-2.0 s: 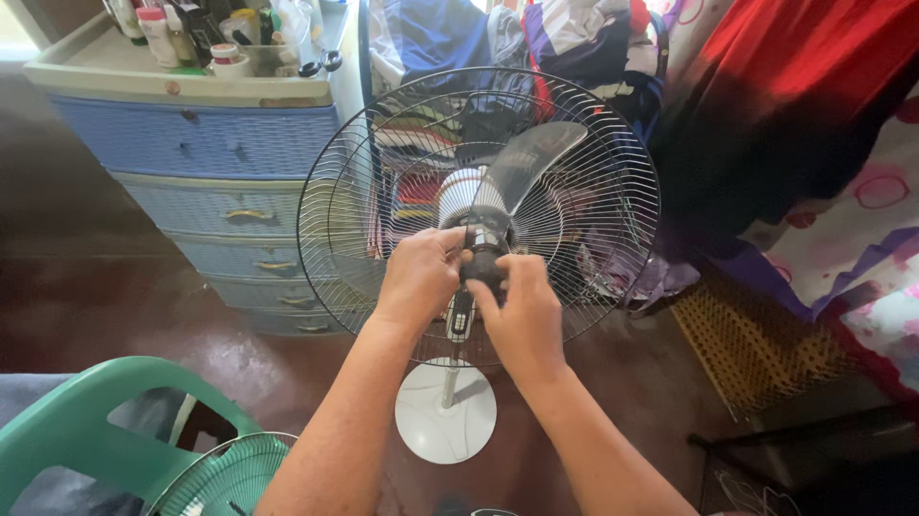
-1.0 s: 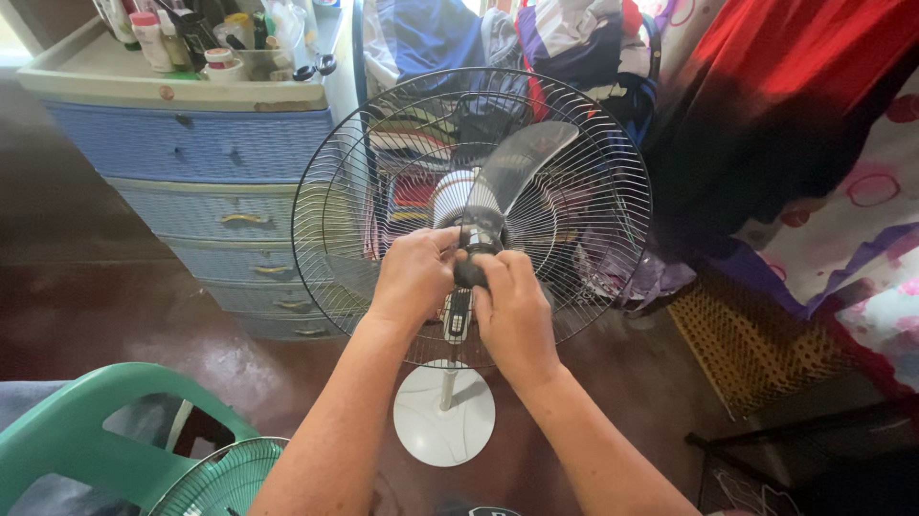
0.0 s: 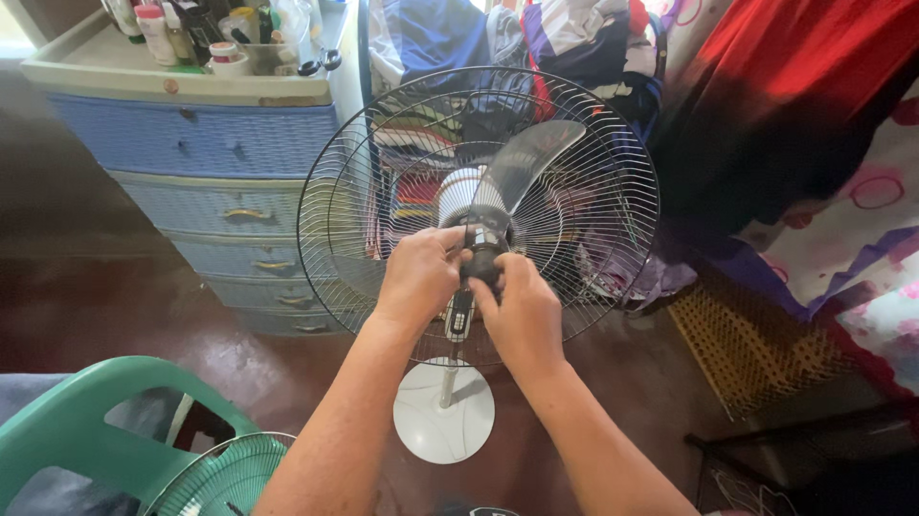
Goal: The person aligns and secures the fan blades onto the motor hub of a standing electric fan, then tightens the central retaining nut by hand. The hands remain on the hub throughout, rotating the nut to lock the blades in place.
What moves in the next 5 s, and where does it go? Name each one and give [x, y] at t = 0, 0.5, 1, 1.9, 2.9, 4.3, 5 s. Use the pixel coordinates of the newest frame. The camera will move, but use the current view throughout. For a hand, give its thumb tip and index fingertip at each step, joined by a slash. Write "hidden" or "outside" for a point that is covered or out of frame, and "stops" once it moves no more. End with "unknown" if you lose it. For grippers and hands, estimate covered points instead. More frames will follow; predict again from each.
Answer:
left hand: [466, 252]/[475, 230] [466, 253]/[471, 237] [465, 254]/[464, 233] [479, 287]/[458, 266] [468, 259]/[485, 288] [458, 264]/[491, 294] [456, 262]/[487, 294]
right hand: [474, 285]/[497, 267] [472, 284]/[483, 262] [481, 284]/[504, 266] [475, 245]/[482, 221] [479, 243]/[483, 231] stops

